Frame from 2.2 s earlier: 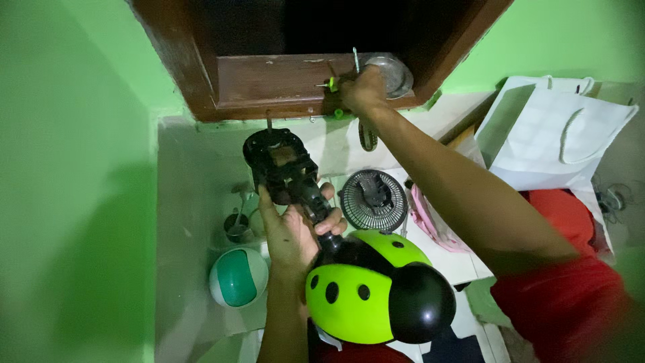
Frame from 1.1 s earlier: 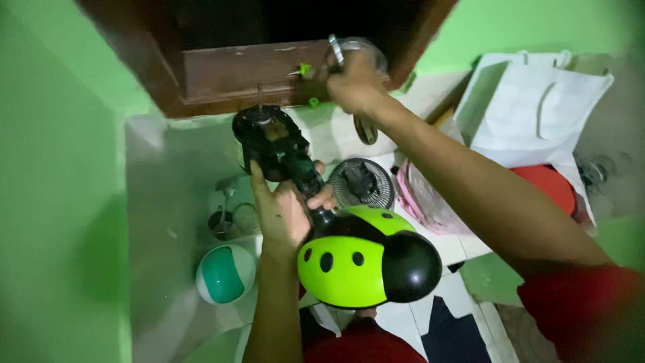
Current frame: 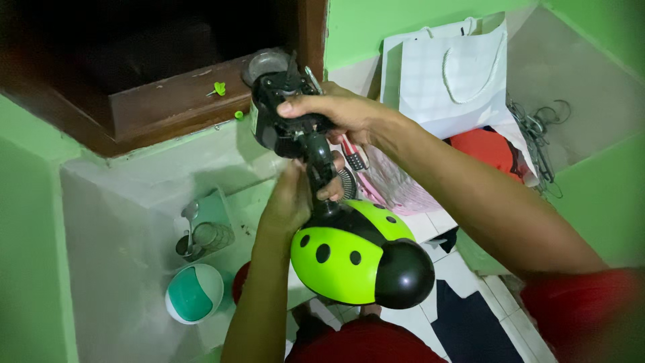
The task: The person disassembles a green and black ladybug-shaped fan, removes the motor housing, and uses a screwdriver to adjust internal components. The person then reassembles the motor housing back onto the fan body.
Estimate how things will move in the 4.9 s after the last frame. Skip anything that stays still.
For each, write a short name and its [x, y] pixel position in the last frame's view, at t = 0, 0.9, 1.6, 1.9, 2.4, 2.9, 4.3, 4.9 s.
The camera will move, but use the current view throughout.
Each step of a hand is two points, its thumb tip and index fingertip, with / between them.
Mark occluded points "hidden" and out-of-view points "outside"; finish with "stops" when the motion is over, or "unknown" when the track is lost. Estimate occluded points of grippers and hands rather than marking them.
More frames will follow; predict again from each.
black fan motor housing: [286, 113] [305, 83] [316, 78] [298, 89] [268, 121] [278, 138] [283, 153] [258, 152]
green and black ladybug fan base: [360, 254] [367, 256] [343, 247] [340, 241] [322, 233] [314, 246] [301, 247] [301, 247]
screwdriver with flag-patterned handle: [337, 123] [352, 108] [351, 113] [334, 125] [305, 145] [314, 166] hidden [291, 122]
left hand: [289, 160]/[332, 145] [348, 184]/[314, 149] [337, 189]/[311, 179] [331, 200]/[312, 187] [314, 225]/[310, 209] [310, 238]/[304, 225] [293, 240]/[296, 244] [215, 143]/[262, 132]
right hand: [287, 110]/[288, 124] [306, 60]/[311, 88] [318, 53]/[316, 84] [294, 71]/[298, 101] [255, 117]/[269, 128] [266, 139]/[277, 134] [270, 169]/[281, 137] [259, 164]/[277, 108]

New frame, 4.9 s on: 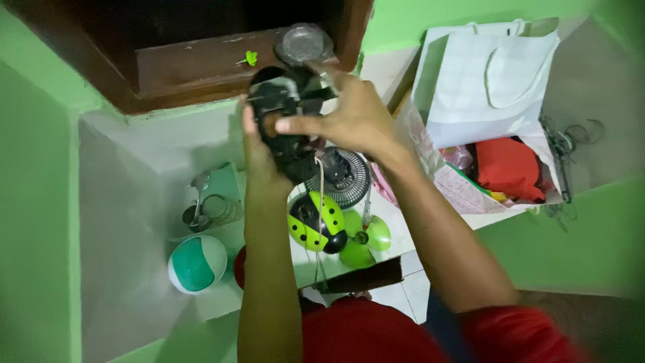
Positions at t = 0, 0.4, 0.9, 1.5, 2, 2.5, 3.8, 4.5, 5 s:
black fan motor housing: [283, 116] [268, 79] [295, 63] [303, 56] [315, 67] [324, 68] [336, 56] [333, 73] [342, 67]
screwdriver with flag-patterned handle: [324, 86] [385, 143] [392, 166] [416, 173] [421, 168] [418, 175] [443, 174] [457, 207] [468, 213]
left hand: [238, 100]/[290, 94] [207, 86]/[300, 68] [230, 74]/[336, 52] [248, 79]/[349, 52] [242, 65]/[350, 45] [251, 60]/[343, 35] [328, 69]/[303, 38] [272, 115]/[312, 71] [276, 115]/[315, 65]
right hand: [286, 129]/[310, 69] [340, 123]/[350, 125] [338, 170]/[352, 147] [361, 174]/[365, 144] [375, 150]/[380, 133] [366, 181]/[378, 122] [424, 138]/[409, 140] [395, 182]/[414, 133] [407, 179]/[427, 140]

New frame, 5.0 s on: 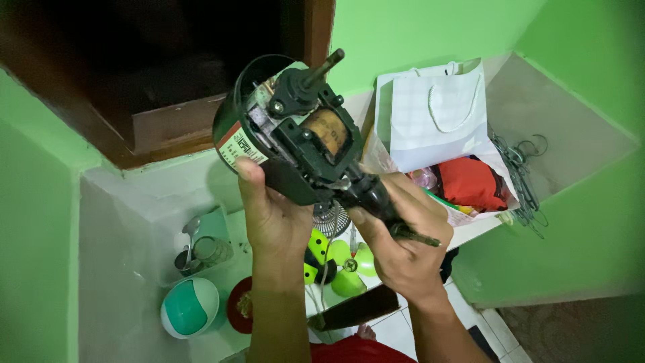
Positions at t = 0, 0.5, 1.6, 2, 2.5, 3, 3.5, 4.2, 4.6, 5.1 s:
black fan motor housing: [288, 129] [290, 132] [270, 136] [277, 131] [286, 134] [281, 140] [289, 127] [132, 232] [157, 200] [287, 144]
screwdriver with flag-patterned handle: [403, 232] [397, 237] [403, 257] [392, 240] [398, 222] [391, 222] [387, 209] [308, 231] [266, 242] [370, 227]
left hand: [239, 169]/[273, 129] [232, 168]/[272, 128] [215, 179]/[252, 128] [223, 175]/[258, 123] [241, 171]/[271, 127] [230, 170]/[265, 133] [240, 150]/[279, 119] [89, 226]/[121, 191] [103, 207]/[149, 172] [220, 150]/[269, 114]
right hand: [351, 209]/[361, 176] [351, 206]/[369, 167] [344, 214]/[367, 178] [346, 212]/[362, 170] [347, 206]/[355, 178] [338, 213]/[349, 173] [343, 194]/[352, 163] [208, 269]/[195, 241] [229, 258]/[231, 222] [319, 218]/[331, 183]

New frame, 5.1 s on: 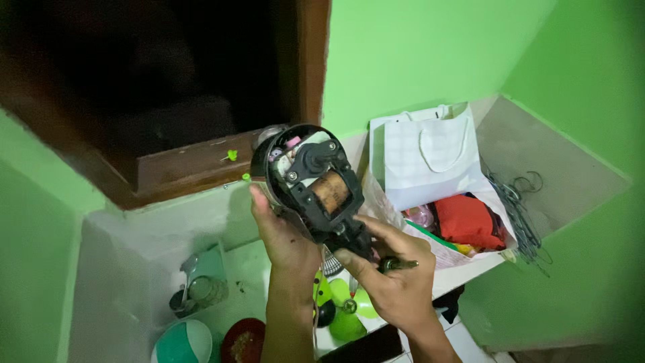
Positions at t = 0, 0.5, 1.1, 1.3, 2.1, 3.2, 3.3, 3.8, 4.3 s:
black fan motor housing: [309, 184] [301, 182] [319, 176] [308, 178] [327, 173] [335, 178] [333, 178] [311, 176] [298, 189]
screwdriver with flag-patterned handle: [388, 264] [384, 271] [405, 271] [401, 282] [399, 234] [407, 212] [408, 214] [432, 219] [414, 229]
left hand: [248, 189]/[293, 156] [240, 189]/[287, 153] [255, 187]/[301, 154] [249, 188]/[301, 158] [288, 181]/[329, 160] [299, 184]/[332, 170] [294, 184]/[328, 168] [276, 186]/[300, 161] [281, 201]/[288, 173]
right hand: [339, 254]/[350, 221] [340, 249]/[356, 213] [352, 246]/[373, 217] [349, 249]/[372, 218] [345, 201]/[366, 180] [354, 184]/[371, 163] [356, 187]/[373, 166] [383, 189]/[388, 174] [388, 191]/[373, 186]

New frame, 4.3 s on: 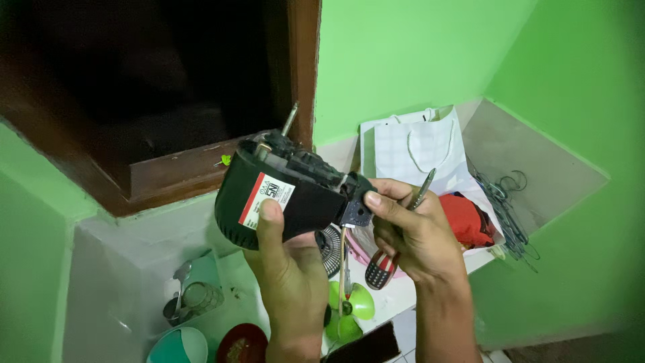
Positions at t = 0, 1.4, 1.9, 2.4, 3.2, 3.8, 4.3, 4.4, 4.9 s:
black fan motor housing: [284, 197] [304, 193] [319, 188] [321, 192] [329, 190] [329, 190] [329, 192] [328, 197] [331, 209]
screwdriver with flag-patterned handle: [399, 232] [386, 243] [400, 252] [406, 249] [408, 261] [410, 260] stops
left hand: [267, 209]/[274, 181] [270, 193]/[306, 186] [285, 188]/[336, 179] [284, 195]/[328, 186] [301, 194]/[346, 186] [300, 199]/[337, 184] [314, 208]/[333, 194] [294, 203]/[336, 196] [298, 214]/[337, 204]
right hand: [372, 196]/[358, 191] [361, 211]/[345, 186] [365, 223]/[350, 199] [370, 222]/[360, 196] [351, 247]/[344, 208] [359, 244]/[353, 206] [366, 241]/[363, 205] [363, 241]/[361, 204] [371, 241]/[367, 211]

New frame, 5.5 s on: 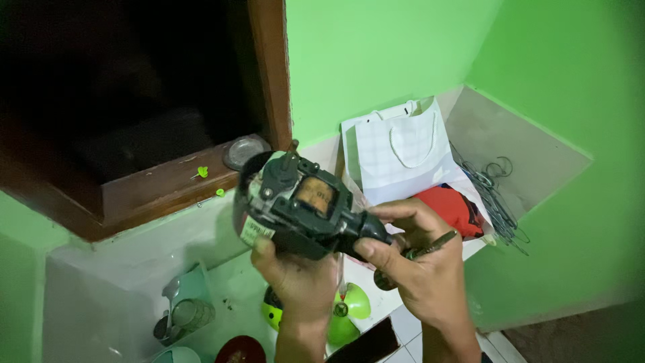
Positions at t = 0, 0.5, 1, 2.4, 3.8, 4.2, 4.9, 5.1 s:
black fan motor housing: [300, 207] [266, 222] [259, 222] [260, 227] [279, 195] [277, 197] [280, 207] [279, 212]
screwdriver with flag-patterned handle: [411, 258] [410, 257] [415, 258] [413, 283] [401, 250] stops
left hand: [256, 243]/[293, 196] [237, 283]/[255, 208] [218, 284]/[247, 191] [184, 264]/[251, 171] [208, 217]/[254, 178] [208, 222]/[251, 183] [218, 238]/[250, 187] [215, 242]/[250, 192]
right hand: [362, 245]/[372, 219] [353, 262]/[365, 228] [355, 259]/[369, 226] [347, 273]/[361, 241] [346, 239]/[360, 214] [347, 240]/[361, 213] [359, 247]/[361, 223] [354, 261]/[360, 211]

